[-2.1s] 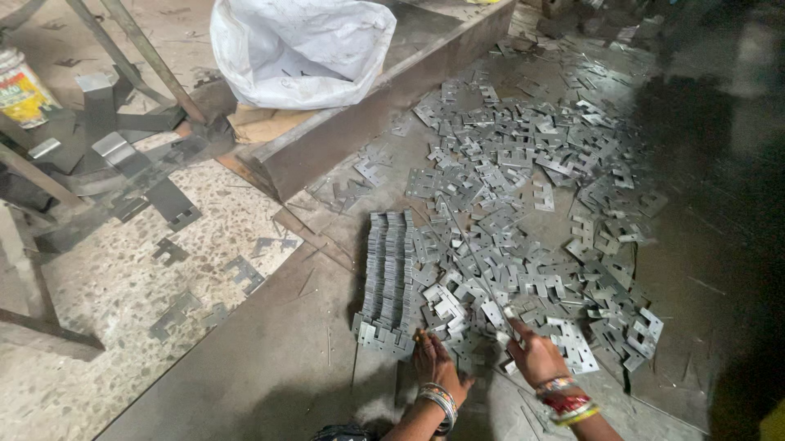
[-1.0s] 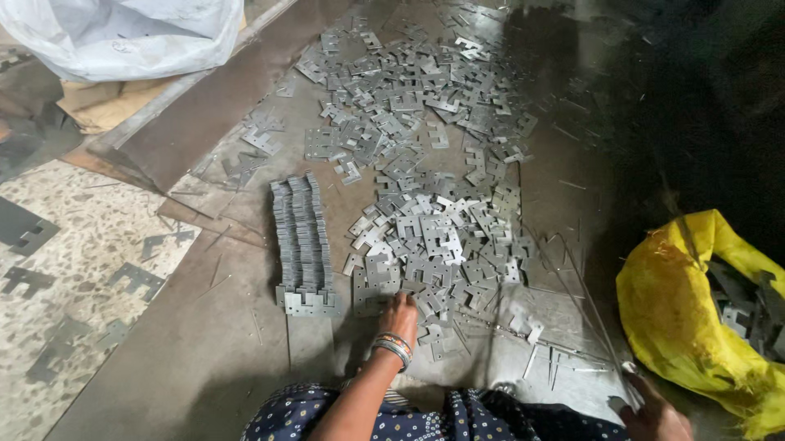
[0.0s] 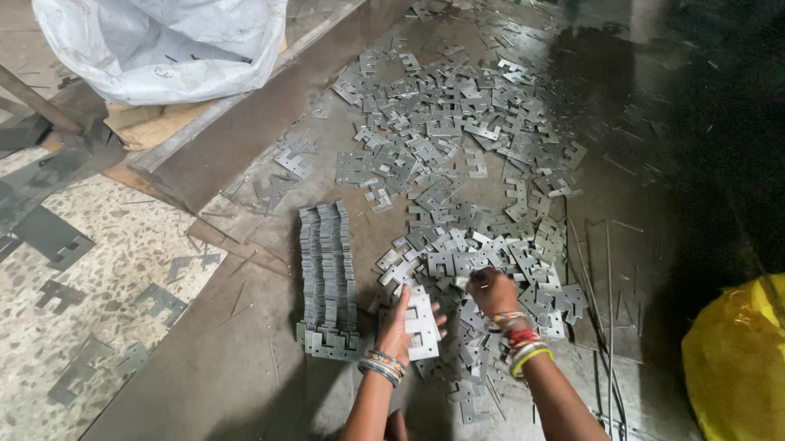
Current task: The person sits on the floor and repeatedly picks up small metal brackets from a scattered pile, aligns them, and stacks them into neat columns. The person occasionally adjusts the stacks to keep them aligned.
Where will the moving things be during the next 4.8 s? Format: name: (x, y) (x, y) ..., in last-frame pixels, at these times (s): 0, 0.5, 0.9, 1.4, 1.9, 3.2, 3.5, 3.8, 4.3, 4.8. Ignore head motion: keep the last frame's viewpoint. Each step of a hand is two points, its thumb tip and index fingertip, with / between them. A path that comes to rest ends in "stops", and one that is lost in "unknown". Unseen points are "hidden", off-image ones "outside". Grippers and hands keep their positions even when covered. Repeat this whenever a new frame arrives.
bunch of notched metal brackets: (421, 323) (429, 314) (419, 318) (437, 333) (435, 331) (429, 332) (426, 331) (423, 336) (406, 336) (400, 332)
left hand: (404, 292)/(422, 296) (416, 292)/(420, 290) (423, 293)/(420, 292) (438, 304)/(435, 299) (435, 314)/(428, 300) (420, 293)/(431, 298) (416, 295)/(422, 300) (416, 302)/(409, 299) (410, 307)/(401, 300) (411, 306)/(408, 300)
right hand: (464, 289)/(472, 280) (467, 286)/(463, 275) (466, 262)/(456, 255) (490, 282)/(505, 270) (483, 282)/(491, 268) (487, 269)/(503, 257) (481, 271)/(484, 253) (467, 284)/(467, 265) (465, 286)/(468, 265) (470, 306)/(458, 293)

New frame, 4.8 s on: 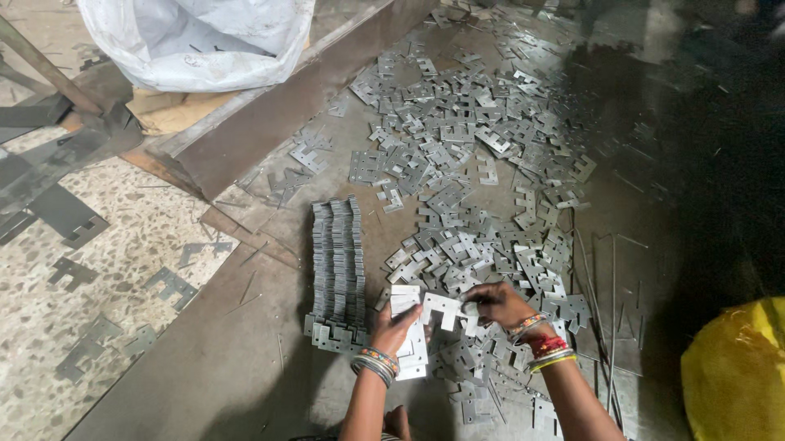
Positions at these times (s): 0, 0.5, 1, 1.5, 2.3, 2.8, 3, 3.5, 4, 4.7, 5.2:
bunch of notched metal brackets: (408, 332) (417, 327) (420, 324) (419, 325) (408, 326) (405, 328) (410, 326) (410, 329) (403, 347) (410, 360) (414, 364)
left hand: (421, 307)/(417, 301) (385, 289)/(416, 294) (389, 287)/(422, 293) (379, 292)/(422, 298) (365, 294)/(405, 290) (366, 291)/(404, 295) (365, 294)/(395, 291) (369, 294)/(409, 293) (364, 307)/(409, 313) (370, 320)/(415, 326) (372, 321)/(407, 319)
right hand: (477, 311)/(465, 298) (461, 309)/(479, 295) (482, 294)/(480, 272) (473, 296)/(470, 277) (450, 292)/(452, 284) (455, 298)/(460, 288) (455, 295)/(459, 287) (457, 301)/(459, 287) (463, 352)/(456, 337) (458, 344)/(473, 330) (470, 341)/(470, 332)

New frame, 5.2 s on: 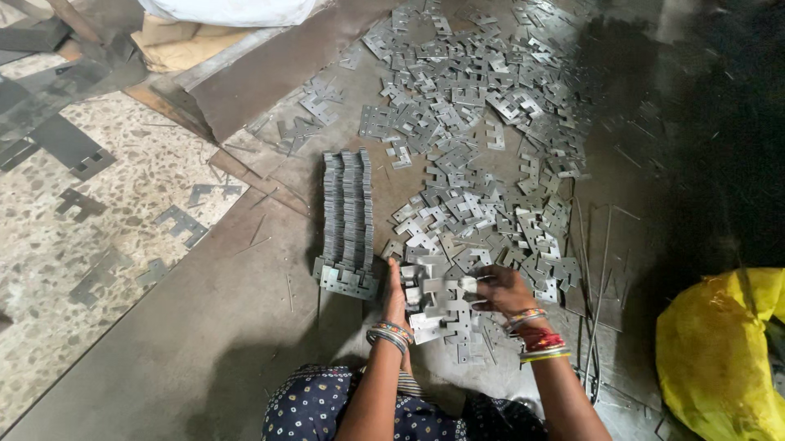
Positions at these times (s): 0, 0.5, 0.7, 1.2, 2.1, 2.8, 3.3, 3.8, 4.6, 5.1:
bunch of notched metal brackets: (423, 304) (423, 298) (425, 300) (424, 292) (430, 293) (429, 296) (436, 294) (438, 298) (446, 283) (446, 294)
left hand: (386, 263)/(417, 264) (401, 262)/(430, 272) (397, 257)/(407, 259) (391, 257)/(433, 270) (405, 261)/(430, 264) (411, 259)/(435, 274) (423, 256)/(446, 271) (419, 261)/(426, 260) (443, 275)/(446, 272) (441, 273)/(448, 272)
right hand: (474, 287)/(474, 280) (476, 292)/(479, 279) (472, 294)/(477, 276) (484, 268)/(486, 262) (472, 275)/(466, 259) (481, 300)/(483, 288) (483, 276)/(494, 269) (490, 284)/(495, 265) (521, 286)/(528, 271) (483, 274)/(480, 264)

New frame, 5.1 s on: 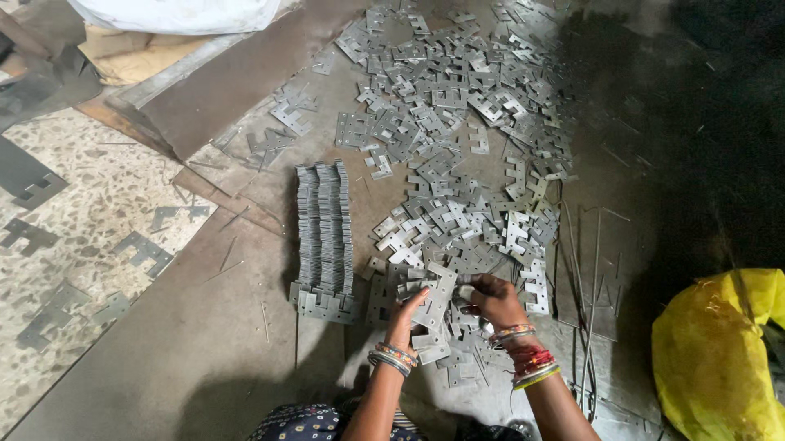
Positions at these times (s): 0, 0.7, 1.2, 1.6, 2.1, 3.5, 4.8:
bunch of notched metal brackets: (429, 315) (421, 317) (427, 317) (423, 318) (421, 318) (368, 316) (319, 295)
left hand: (423, 293)/(431, 291) (394, 280)/(429, 294) (410, 283)/(429, 290) (413, 283)/(435, 295) (401, 284)/(425, 292) (353, 342)/(350, 296) (317, 316)/(274, 254)
right hand: (468, 291)/(465, 280) (480, 305)/(483, 294) (482, 305)/(486, 287) (478, 281)/(484, 262) (469, 305)/(470, 279) (368, 349)/(379, 291) (333, 318)/(358, 265)

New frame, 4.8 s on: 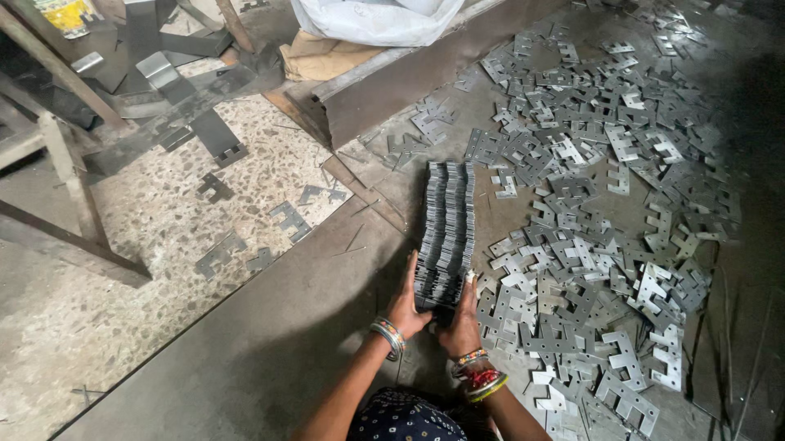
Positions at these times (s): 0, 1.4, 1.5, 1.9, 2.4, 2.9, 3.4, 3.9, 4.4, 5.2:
long row of stacked metal brackets: (445, 235) (464, 233) stops
bunch of notched metal brackets: hidden hidden hidden hidden (571, 358) (566, 386) (558, 376) (546, 345) (541, 327) (541, 343)
left hand: (434, 316)/(410, 251) (457, 294)/(453, 232) (492, 292)/(485, 240) (550, 331)/(554, 321) (557, 342)/(555, 336) (567, 363)/(571, 378) (566, 367)/(568, 363) (543, 328)/(556, 331) (519, 303)/(531, 306) (520, 302)/(554, 318)
right hand: (442, 323)/(479, 279) (541, 334)/(557, 303) (613, 349)/(626, 336) (639, 356)/(644, 338) (642, 377)/(643, 357) (650, 403)/(648, 379) (670, 440)/(662, 428) (590, 308)/(608, 305) (589, 331)/(592, 311) (581, 349)/(596, 335)

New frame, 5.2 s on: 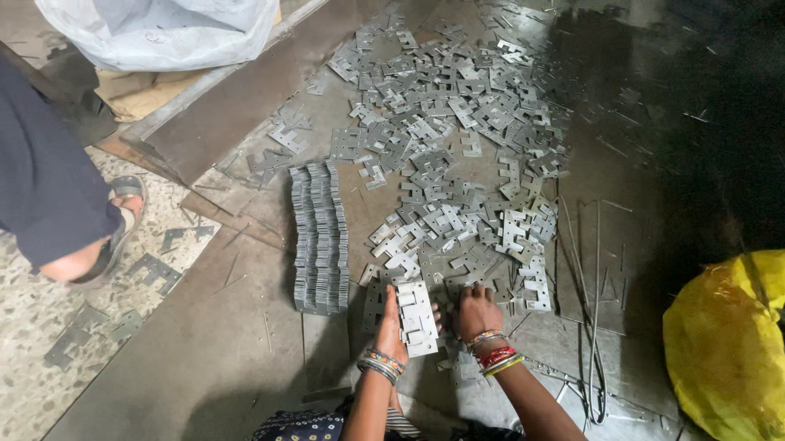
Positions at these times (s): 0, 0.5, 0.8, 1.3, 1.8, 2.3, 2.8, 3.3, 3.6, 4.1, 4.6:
left hand: (387, 288)/(423, 291) (391, 289)/(427, 293) (389, 289)/(430, 295) (398, 287)/(437, 296) (411, 290)/(428, 298) (413, 289)/(428, 298) (398, 287)/(422, 289) (407, 291)/(411, 291) (396, 290)/(416, 292) (413, 298)/(426, 298) (384, 289)/(425, 293)
right hand: (459, 309)/(468, 293) (472, 285)/(476, 273) (476, 276)/(472, 264) (493, 310)/(482, 289) (497, 299)/(492, 286) (499, 315)/(494, 306) (467, 330)/(452, 302) (483, 333)/(470, 307) (482, 299)/(483, 276) (494, 303)/(495, 288) (459, 309)/(468, 294)

